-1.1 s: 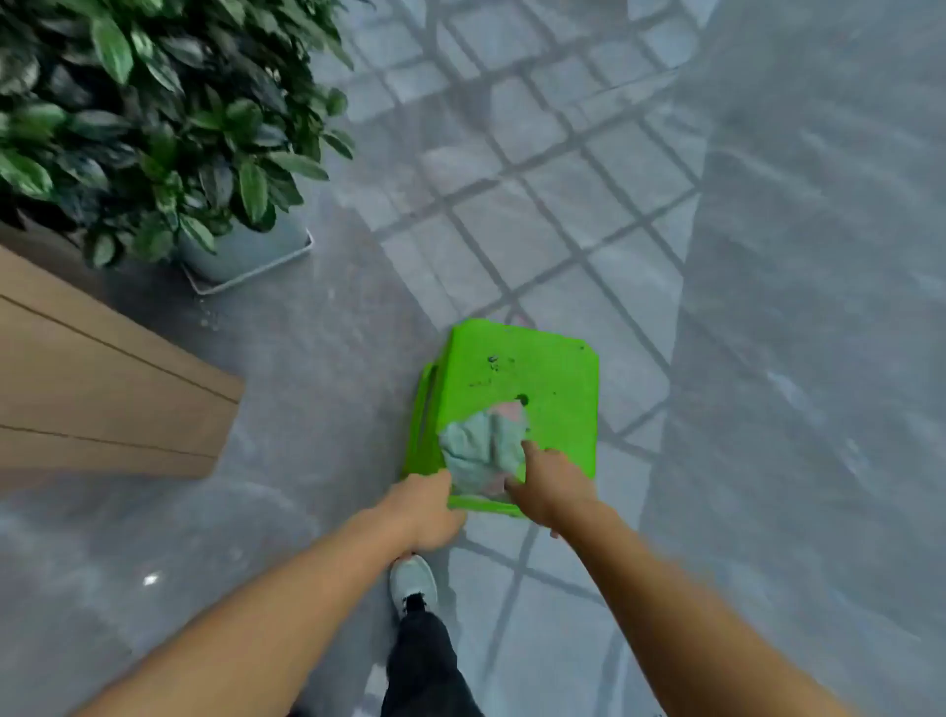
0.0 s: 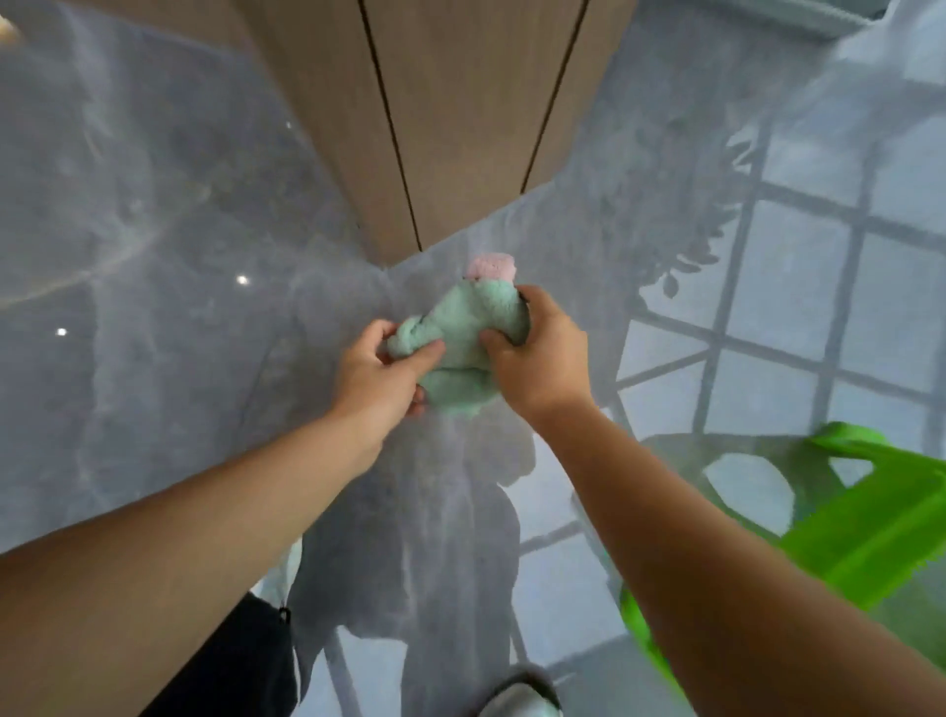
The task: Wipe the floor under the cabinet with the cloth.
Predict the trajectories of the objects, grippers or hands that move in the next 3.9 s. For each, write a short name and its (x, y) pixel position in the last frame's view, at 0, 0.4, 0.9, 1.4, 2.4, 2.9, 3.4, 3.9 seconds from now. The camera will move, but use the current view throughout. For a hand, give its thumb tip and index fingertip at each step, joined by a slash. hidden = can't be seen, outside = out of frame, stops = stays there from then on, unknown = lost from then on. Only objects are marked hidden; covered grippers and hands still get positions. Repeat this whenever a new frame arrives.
green and pink cloth: (461, 340) (441, 281) (528, 237) (438, 309) (480, 264) (223, 136) (312, 292) (184, 98)
left hand: (440, 342)/(420, 341) (379, 346)/(332, 299) (367, 349)/(329, 299) (366, 348)/(329, 298) (275, 320)/(237, 287) (224, 326)/(166, 303) (221, 331)/(168, 309) (216, 327)/(163, 306)
right hand: (494, 334)/(507, 297) (395, 322)/(401, 275) (486, 271)/(502, 218) (420, 335)/(401, 282) (445, 307)/(458, 250) (206, 188)/(204, 121) (281, 349)/(297, 291) (168, 144)/(161, 85)

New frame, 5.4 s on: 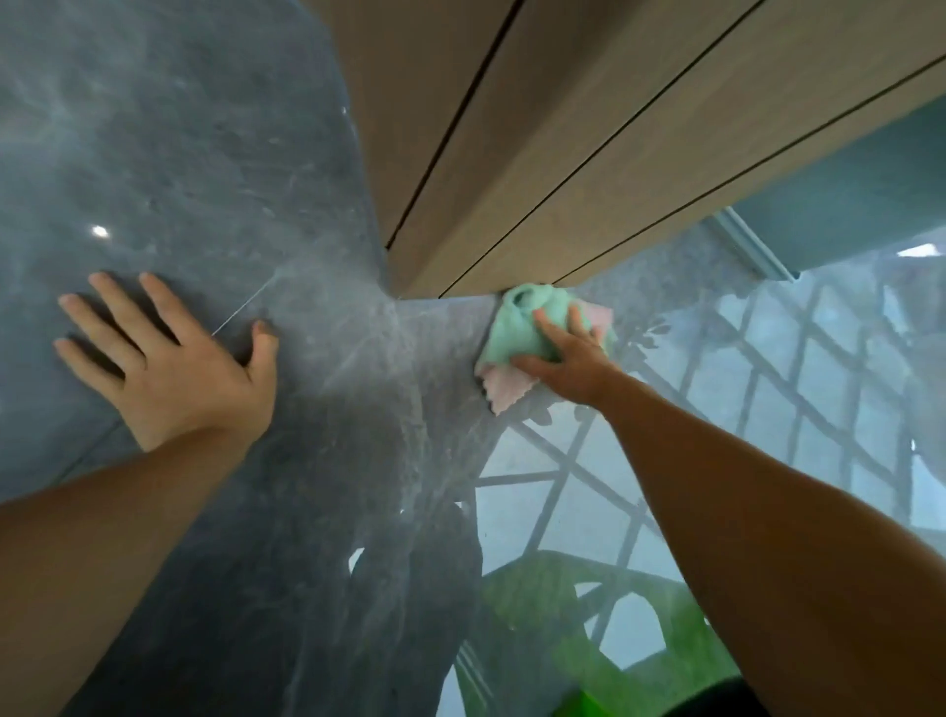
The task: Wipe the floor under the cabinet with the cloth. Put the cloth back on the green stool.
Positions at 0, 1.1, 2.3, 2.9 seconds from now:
green and pink cloth: (535, 340) (362, 384) (487, 554) hidden
left hand: (257, 326)/(141, 279) (253, 325)/(135, 276) (470, 434)/(465, 506) unknown
right hand: (510, 358)/(533, 307) (328, 490)/(317, 392) (531, 596)/(519, 525) unknown

